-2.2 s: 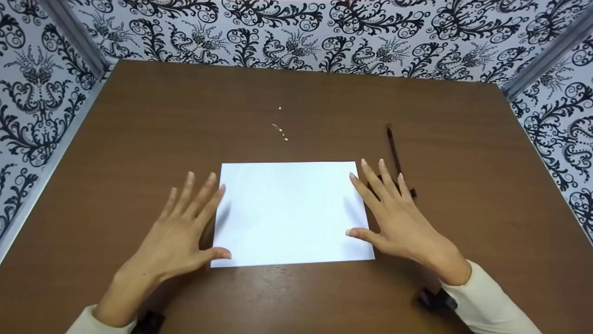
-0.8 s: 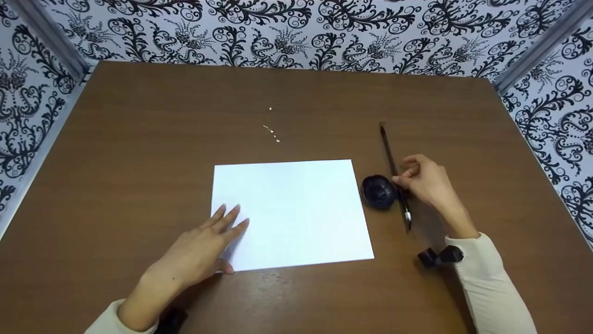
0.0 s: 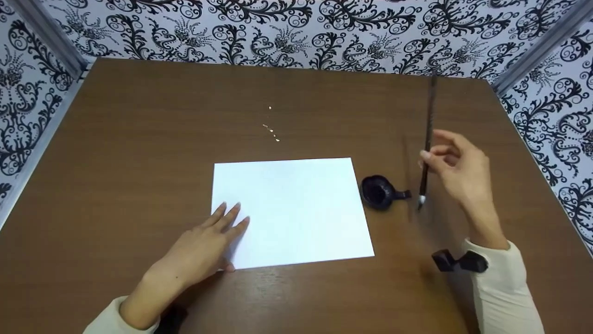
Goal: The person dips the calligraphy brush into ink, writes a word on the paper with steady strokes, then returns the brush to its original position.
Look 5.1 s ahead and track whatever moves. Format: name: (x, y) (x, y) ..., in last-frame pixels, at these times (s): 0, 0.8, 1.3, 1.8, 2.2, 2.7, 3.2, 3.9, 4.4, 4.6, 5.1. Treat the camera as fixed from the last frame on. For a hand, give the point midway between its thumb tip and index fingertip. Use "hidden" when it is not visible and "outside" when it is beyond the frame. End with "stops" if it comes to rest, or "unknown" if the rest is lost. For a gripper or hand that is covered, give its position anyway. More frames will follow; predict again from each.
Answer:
dark wooden calligraphy brush: (428, 142) (413, 134) (413, 131) (390, 118) (321, 116) (273, 115) (258, 119) (255, 125) (249, 130) (248, 130) (240, 136)
right hand: (428, 146) (400, 156) (403, 150) (372, 139) (311, 137) (268, 134) (253, 137) (250, 143) (247, 148) (245, 149) (239, 153)

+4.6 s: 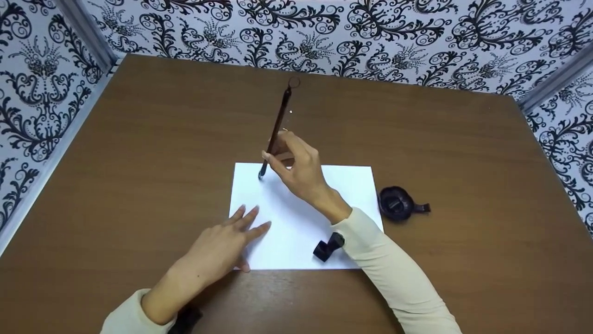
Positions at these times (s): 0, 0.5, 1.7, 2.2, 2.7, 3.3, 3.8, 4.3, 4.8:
dark wooden calligraphy brush: (275, 134) (267, 138) (281, 130) (278, 129) (275, 131) (275, 132) (280, 131) (285, 126) (289, 125)
right hand: (268, 151) (261, 155) (272, 146) (270, 147) (271, 149) (272, 151) (275, 148) (279, 143) (283, 140)

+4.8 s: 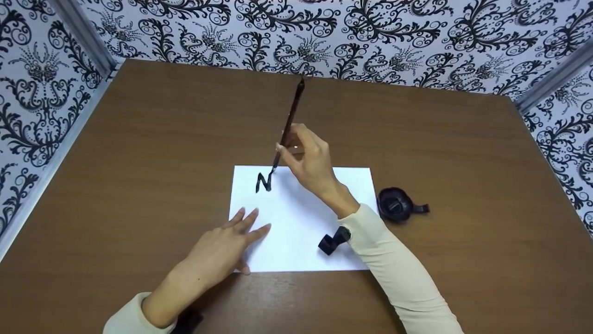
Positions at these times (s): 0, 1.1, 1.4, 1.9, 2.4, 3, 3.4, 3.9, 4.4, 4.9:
dark wooden calligraphy brush: (287, 127) (308, 131) (307, 131) (303, 133) (302, 132) (296, 134) (295, 136) (301, 134) (307, 129) (317, 123)
right hand: (282, 143) (298, 146) (296, 147) (294, 148) (292, 150) (290, 154) (290, 155) (295, 150) (301, 145) (310, 138)

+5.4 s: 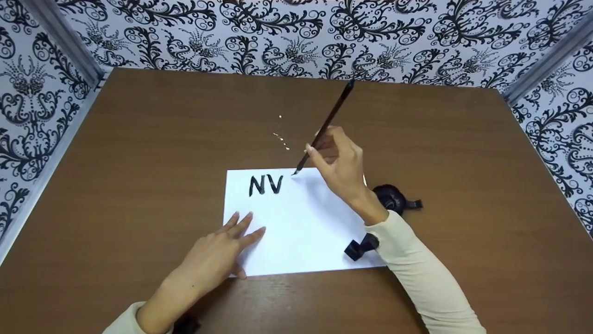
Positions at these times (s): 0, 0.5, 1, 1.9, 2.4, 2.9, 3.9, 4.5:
dark wooden calligraphy brush: (323, 128) (321, 129) (319, 130) (315, 131) (313, 131) (306, 136) (312, 133) (323, 127)
right hand: (314, 144) (311, 144) (310, 145) (307, 148) (306, 150) (301, 153) (307, 150) (316, 141)

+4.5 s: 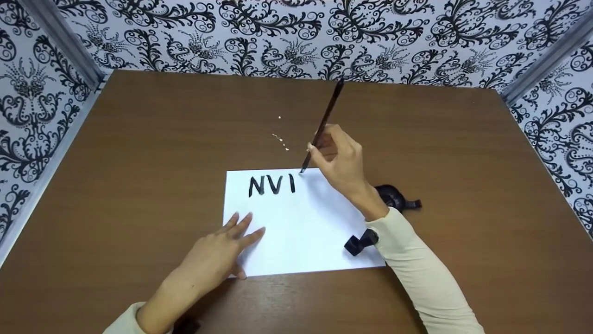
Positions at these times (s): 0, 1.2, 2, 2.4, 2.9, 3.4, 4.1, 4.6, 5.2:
dark wooden calligraphy brush: (322, 127) (311, 134) (321, 127) (318, 130) (315, 133) (314, 132) (309, 135) (302, 141) (293, 148)
right hand: (315, 142) (309, 153) (314, 146) (310, 148) (310, 147) (310, 148) (311, 152) (305, 158) (297, 164)

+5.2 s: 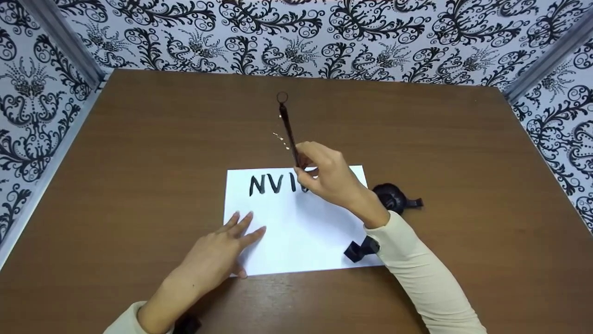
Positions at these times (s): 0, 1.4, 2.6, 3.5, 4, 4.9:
dark wooden calligraphy brush: (294, 147) (341, 132) (334, 137) (331, 137) (329, 140) (350, 126)
right hand: (297, 163) (331, 148) (326, 153) (326, 156) (326, 158) (341, 146)

